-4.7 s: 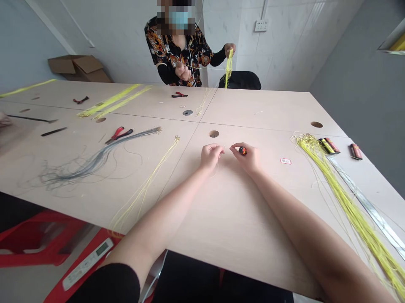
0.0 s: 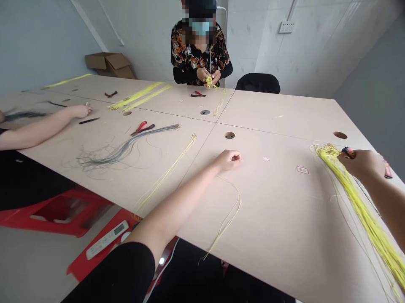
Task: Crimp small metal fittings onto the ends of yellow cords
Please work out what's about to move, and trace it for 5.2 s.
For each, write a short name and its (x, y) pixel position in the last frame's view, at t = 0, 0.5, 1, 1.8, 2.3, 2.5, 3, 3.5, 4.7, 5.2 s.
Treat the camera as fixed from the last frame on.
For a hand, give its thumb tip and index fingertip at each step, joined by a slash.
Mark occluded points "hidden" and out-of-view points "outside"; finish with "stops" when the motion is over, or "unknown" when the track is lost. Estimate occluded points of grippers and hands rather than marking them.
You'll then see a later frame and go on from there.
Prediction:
black and orange lighter: (349, 152) (345, 154) (342, 156) (321, 152) (281, 154) (263, 157) (266, 159) (265, 158) (259, 161) (258, 162)
single thin yellow cord: (230, 217) (231, 217) (231, 217) (231, 218) (230, 219) (230, 219) (229, 219) (229, 220) (211, 222) (211, 222)
left hand: (242, 162)/(237, 165) (242, 162)/(238, 165) (242, 162)/(237, 164) (242, 161)/(237, 165) (243, 161)/(238, 164) (240, 155)/(235, 158) (232, 149)/(227, 155) (215, 158)/(213, 159) (187, 183)/(191, 174) (169, 167)/(171, 167)

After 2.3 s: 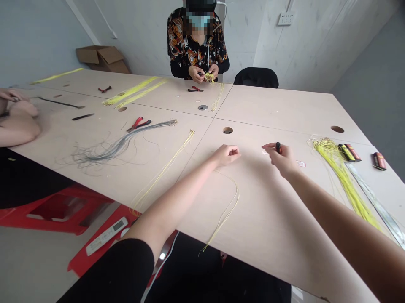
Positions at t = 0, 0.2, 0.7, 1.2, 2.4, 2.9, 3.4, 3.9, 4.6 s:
black and orange lighter: (278, 148) (261, 151) (264, 153) (263, 152) (257, 155) (256, 156) (255, 156) (254, 157) (252, 158)
single thin yellow cord: (228, 212) (228, 212) (228, 212) (227, 213) (209, 215) stops
left hand: (241, 155)/(236, 158) (238, 149)/(233, 153) (230, 144)/(225, 150) (213, 152)/(211, 153) (185, 178)/(189, 170) (167, 162)/(168, 163) (195, 159)/(193, 156) (212, 166)/(207, 157) (205, 158)/(202, 158)
right hand: (265, 149)/(262, 149) (249, 151)/(246, 153) (251, 154)/(249, 157) (251, 154)/(251, 158) (245, 155)/(247, 164) (244, 155)/(246, 165) (243, 156)/(246, 165) stops

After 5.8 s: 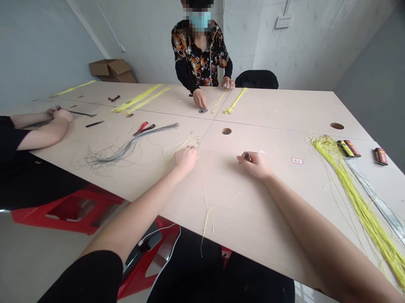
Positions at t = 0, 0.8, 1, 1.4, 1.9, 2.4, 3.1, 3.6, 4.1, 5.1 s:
small bunch of yellow cords with metal fittings: (166, 164) (166, 163) (167, 160) (167, 161) (166, 163) (165, 163) (166, 162) (178, 160) (180, 157) (181, 157)
left hand: (194, 154)/(192, 154) (195, 150)/(195, 148) (185, 138)/(187, 135) (191, 140)/(192, 139) (188, 140)/(190, 141) (188, 139)/(189, 141) (192, 138)/(194, 139) (183, 139)/(185, 140) (184, 134)/(185, 135) (185, 137)/(187, 136)

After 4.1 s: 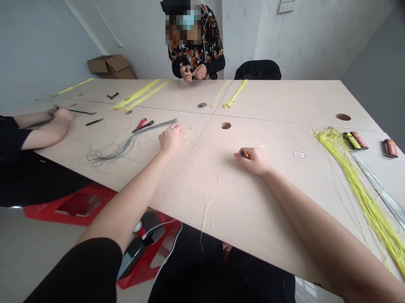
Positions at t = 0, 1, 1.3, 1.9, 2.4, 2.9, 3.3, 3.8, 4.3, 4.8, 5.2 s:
black and orange lighter: (244, 154) (243, 155) (243, 155) (243, 155) (243, 156) (263, 142) (264, 142) (255, 148) (257, 145) (262, 142) (262, 141)
small bunch of yellow cords with metal fittings: (178, 153) (179, 153) (179, 156) (176, 157) (175, 158) (166, 158) stops
left hand: (181, 130)/(183, 131) (183, 133)/(185, 132) (190, 144)/(193, 144) (190, 142)/(193, 144) (188, 139)/(190, 141) (215, 126)/(214, 131) (238, 139)/(233, 144) (243, 146)/(238, 151) (238, 143)/(235, 146) (233, 153)/(236, 153) (243, 168)/(235, 167)
right hand: (235, 155)/(240, 162) (234, 156)/(242, 162) (234, 156)/(242, 163) (234, 157)/(243, 162) (234, 158)/(244, 163) (249, 140)/(251, 150) (250, 141)/(252, 147) (241, 151)/(241, 152) (244, 147)/(244, 149) (247, 143)/(249, 146) (248, 143)/(250, 147)

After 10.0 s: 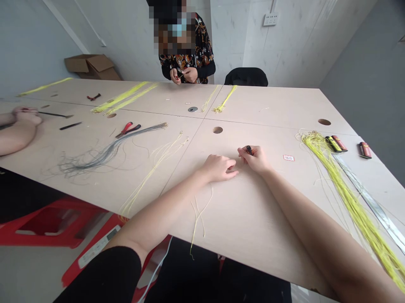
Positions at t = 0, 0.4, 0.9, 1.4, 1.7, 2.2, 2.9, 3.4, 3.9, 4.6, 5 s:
black and orange lighter: (249, 150) (249, 150) (248, 149) (252, 147) (251, 148) (254, 145) (251, 148) (243, 152) (240, 154) (244, 151) (247, 150)
left hand: (237, 172)/(228, 172) (237, 172)/(228, 172) (237, 172)/(228, 172) (237, 172)/(228, 172) (237, 172)/(228, 171) (229, 171)/(227, 172) (228, 155)/(227, 158) (228, 155)/(227, 158) (229, 156)/(228, 159) (225, 151)/(227, 153) (223, 152)/(230, 152)
right hand: (237, 148)/(241, 158) (238, 148)/(237, 157) (237, 146)/(240, 156) (241, 146)/(243, 157) (243, 150)/(243, 157) (244, 146)/(240, 148) (239, 147)/(239, 154) (232, 156)/(235, 157) stops

